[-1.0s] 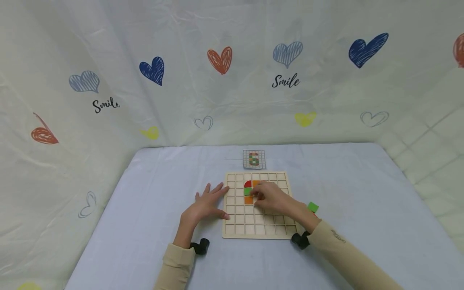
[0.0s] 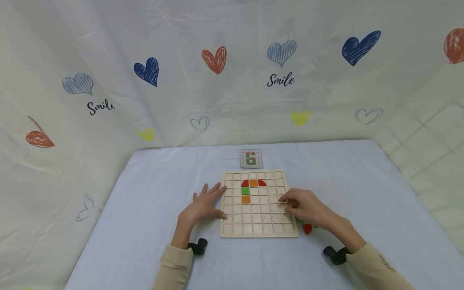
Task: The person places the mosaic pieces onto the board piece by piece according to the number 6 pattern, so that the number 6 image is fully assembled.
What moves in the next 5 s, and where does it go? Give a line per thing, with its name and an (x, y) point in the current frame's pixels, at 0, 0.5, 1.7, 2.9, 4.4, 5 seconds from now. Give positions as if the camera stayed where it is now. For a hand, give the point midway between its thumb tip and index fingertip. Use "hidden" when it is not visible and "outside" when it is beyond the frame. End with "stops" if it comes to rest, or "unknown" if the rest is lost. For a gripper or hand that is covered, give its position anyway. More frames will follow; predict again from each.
green square tile: (309, 204) (310, 205) (311, 201) (275, 198) (255, 199) (255, 199)
right hand: (289, 208) (308, 207) (312, 205) (282, 199) (261, 201) (269, 202)

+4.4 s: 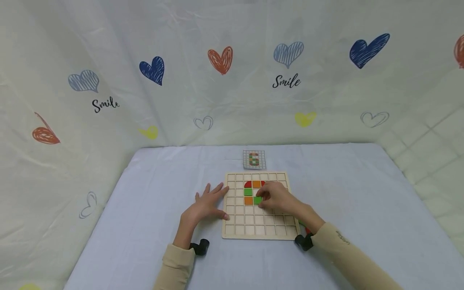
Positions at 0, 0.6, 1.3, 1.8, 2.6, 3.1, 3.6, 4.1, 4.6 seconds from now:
red quarter-circle tile: hidden hidden hidden (313, 218) (315, 217) (316, 217) (318, 217) (317, 216) (310, 206)
right hand: (264, 202) (273, 204) (299, 210) (315, 217) (320, 222) (321, 221) (324, 221) (322, 219) (314, 208)

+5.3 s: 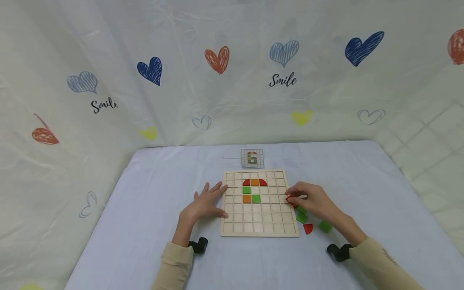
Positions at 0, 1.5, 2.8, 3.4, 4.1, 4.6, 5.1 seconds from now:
red quarter-circle tile: (289, 197) (265, 198) stops
right hand: (294, 199) (272, 199) (300, 203) (307, 214) (312, 212) stops

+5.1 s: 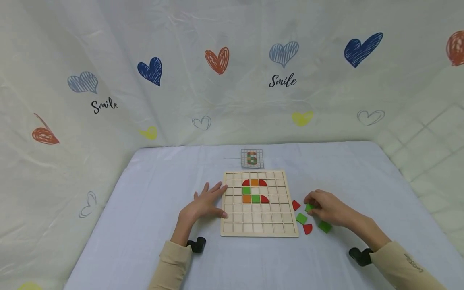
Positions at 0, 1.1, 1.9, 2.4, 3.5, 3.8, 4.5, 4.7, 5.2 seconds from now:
green square tile: (310, 207) (310, 206) (292, 203) (280, 204) (266, 207) stops
right hand: (314, 211) (313, 210) (297, 205) (287, 207) (273, 209) (273, 210) (292, 210) (299, 214) (305, 221)

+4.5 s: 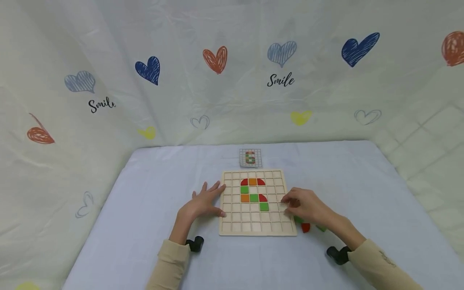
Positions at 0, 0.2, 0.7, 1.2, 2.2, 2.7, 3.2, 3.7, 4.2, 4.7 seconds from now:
right hand: (290, 209) (297, 213) (303, 220) (304, 219) (302, 212) (299, 204) (303, 205) (301, 205) stops

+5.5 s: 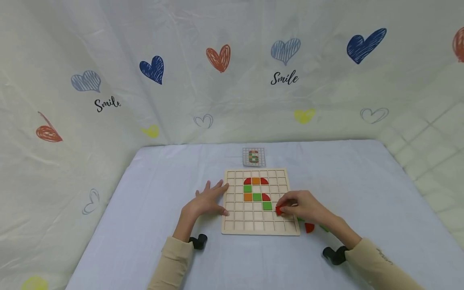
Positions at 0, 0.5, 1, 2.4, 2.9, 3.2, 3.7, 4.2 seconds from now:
red quarter-circle tile: (279, 210) (270, 213) stops
right hand: (285, 210) (277, 212) (276, 216) (302, 217) (305, 218) (305, 218) (303, 217) (304, 214)

